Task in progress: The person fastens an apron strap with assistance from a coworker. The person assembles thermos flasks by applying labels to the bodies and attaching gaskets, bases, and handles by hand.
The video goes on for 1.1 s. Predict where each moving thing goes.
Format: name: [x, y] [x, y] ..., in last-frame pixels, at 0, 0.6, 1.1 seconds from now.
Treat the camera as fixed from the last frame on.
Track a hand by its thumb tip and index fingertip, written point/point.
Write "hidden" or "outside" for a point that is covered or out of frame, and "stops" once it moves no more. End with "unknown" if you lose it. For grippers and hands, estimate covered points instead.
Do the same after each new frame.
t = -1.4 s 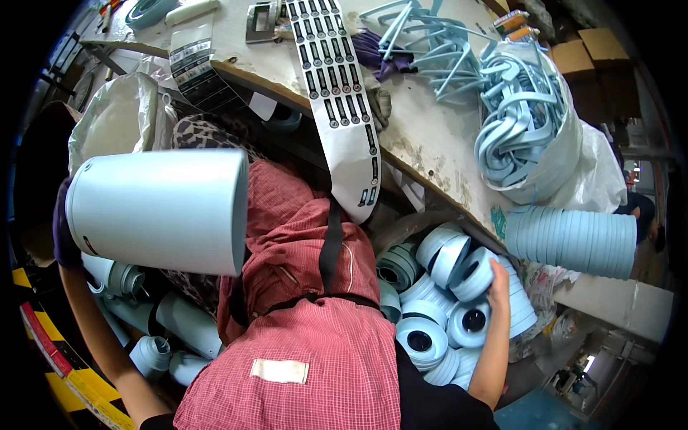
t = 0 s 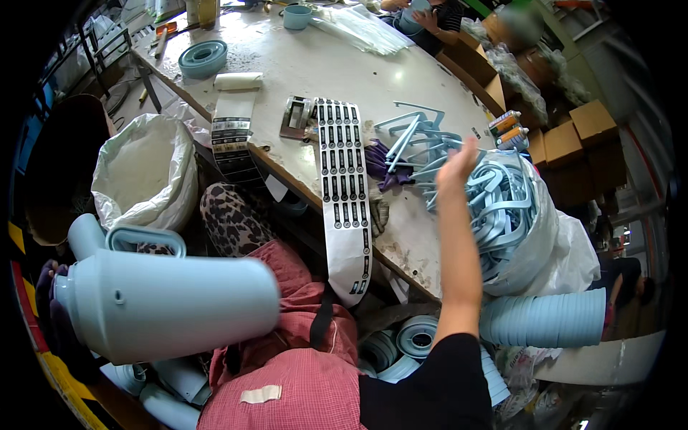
light blue thermos body: [170, 304] [166, 301] [202, 342]
light blue curved handle: hidden [482, 66] [281, 147]
left hand: [79, 297]/[63, 261] [137, 328]/[82, 276] [239, 382]/[182, 337]
right hand: [471, 141]/[467, 141] [462, 155]/[468, 135] [359, 191]/[362, 147]

